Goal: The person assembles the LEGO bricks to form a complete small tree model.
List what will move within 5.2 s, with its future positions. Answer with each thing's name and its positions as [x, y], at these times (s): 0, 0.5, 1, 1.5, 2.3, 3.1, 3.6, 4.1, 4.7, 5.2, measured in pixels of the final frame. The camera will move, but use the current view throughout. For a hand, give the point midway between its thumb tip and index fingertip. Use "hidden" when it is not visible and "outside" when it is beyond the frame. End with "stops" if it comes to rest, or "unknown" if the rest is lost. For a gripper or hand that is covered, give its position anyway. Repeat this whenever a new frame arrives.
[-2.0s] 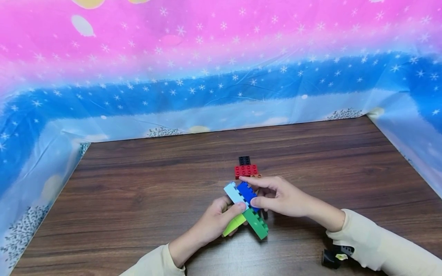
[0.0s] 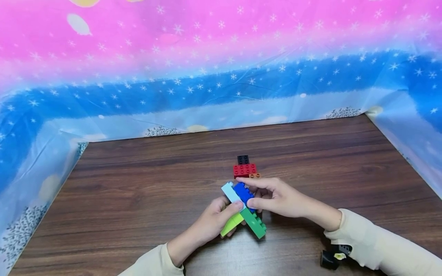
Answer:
LEGO tree base of lime, light blue and green bricks: [242, 212] [242, 213] [242, 212] [242, 212] [242, 215] [239, 211] [236, 208] stops
dark blue LEGO brick: [244, 195] [244, 196] [244, 195] [244, 195] [245, 197] [242, 196] [238, 191] stops
small orange LEGO brick: [254, 176] [254, 176] [254, 176] [254, 176] [254, 176] [254, 176] [259, 189] [262, 192] [256, 199] [254, 199]
right hand: [238, 189] [238, 189] [237, 190] [238, 189] [238, 192] [242, 186] [254, 193] [260, 195] [255, 200] [253, 201]

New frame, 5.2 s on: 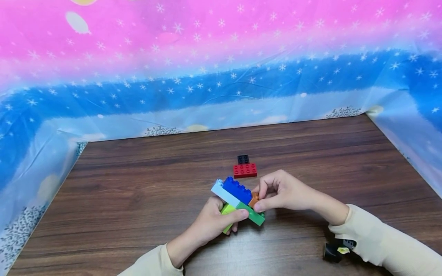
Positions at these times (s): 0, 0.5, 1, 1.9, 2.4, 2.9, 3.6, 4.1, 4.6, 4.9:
right hand: [253, 201] [252, 201] [253, 203] [253, 204] [252, 204] [251, 205] [250, 205] [249, 204] [250, 195] [246, 179]

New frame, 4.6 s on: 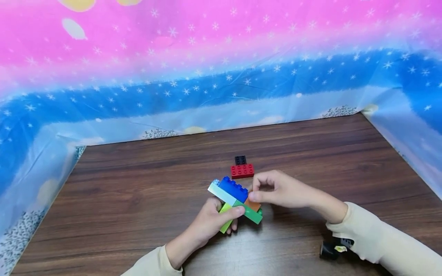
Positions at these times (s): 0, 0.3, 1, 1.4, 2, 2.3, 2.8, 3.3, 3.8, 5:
red LEGO brick: [242, 171] [242, 171] [260, 185] [254, 181] [250, 189] [249, 189] stops
right hand: [247, 195] [243, 179] [252, 187] [245, 174] [241, 183] [240, 186] [240, 186] [240, 186] [239, 186] [237, 188]

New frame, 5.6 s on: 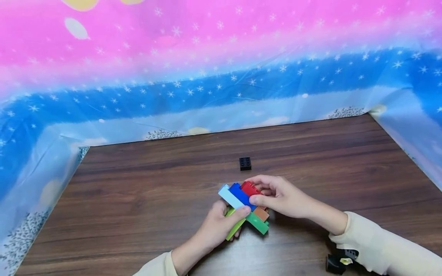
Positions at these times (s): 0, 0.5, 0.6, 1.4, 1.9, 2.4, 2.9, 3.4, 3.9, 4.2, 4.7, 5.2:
LEGO tree base of lime, light blue and green bricks: [242, 213] [238, 208] stops
dark blue LEGO brick: [241, 196] [238, 191] stops
small orange LEGO brick: [261, 214] [258, 205] [257, 204] [256, 201] [255, 199] [256, 200] stops
red LEGO brick: [253, 192] [247, 187] [249, 189] [248, 184] [246, 183] [247, 184] stops
small black LEGO brick: [245, 163] [245, 163] [245, 163] [245, 163] [245, 164] [258, 178] [254, 175] [254, 176] [252, 177] stops
left hand: [244, 201] [240, 199] stops
right hand: [241, 188] [241, 180] [240, 183] [248, 156] [243, 167] [252, 181] [253, 176] [253, 175] [251, 177] stops

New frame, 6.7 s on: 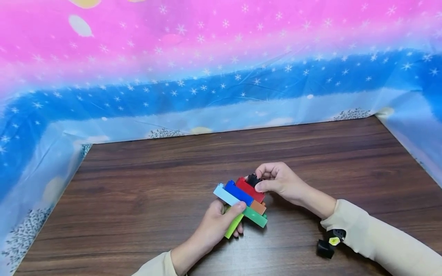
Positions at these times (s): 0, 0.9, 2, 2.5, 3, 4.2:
LEGO tree base of lime, light blue and green bricks: [239, 209] [240, 200] [251, 193] [252, 188] stops
dark blue LEGO brick: [238, 193] [235, 183] [243, 178] [244, 174] stops
small orange LEGO brick: [258, 207] [257, 188] [264, 177] [264, 173] stops
red LEGO brick: [250, 190] [244, 176] [250, 170] stops
small black LEGO brick: [253, 180] [246, 166] [249, 160] stops
left hand: [241, 200] [231, 186] [224, 182] stops
right hand: [250, 183] [254, 191] [263, 181] [264, 178] [263, 176] [264, 170]

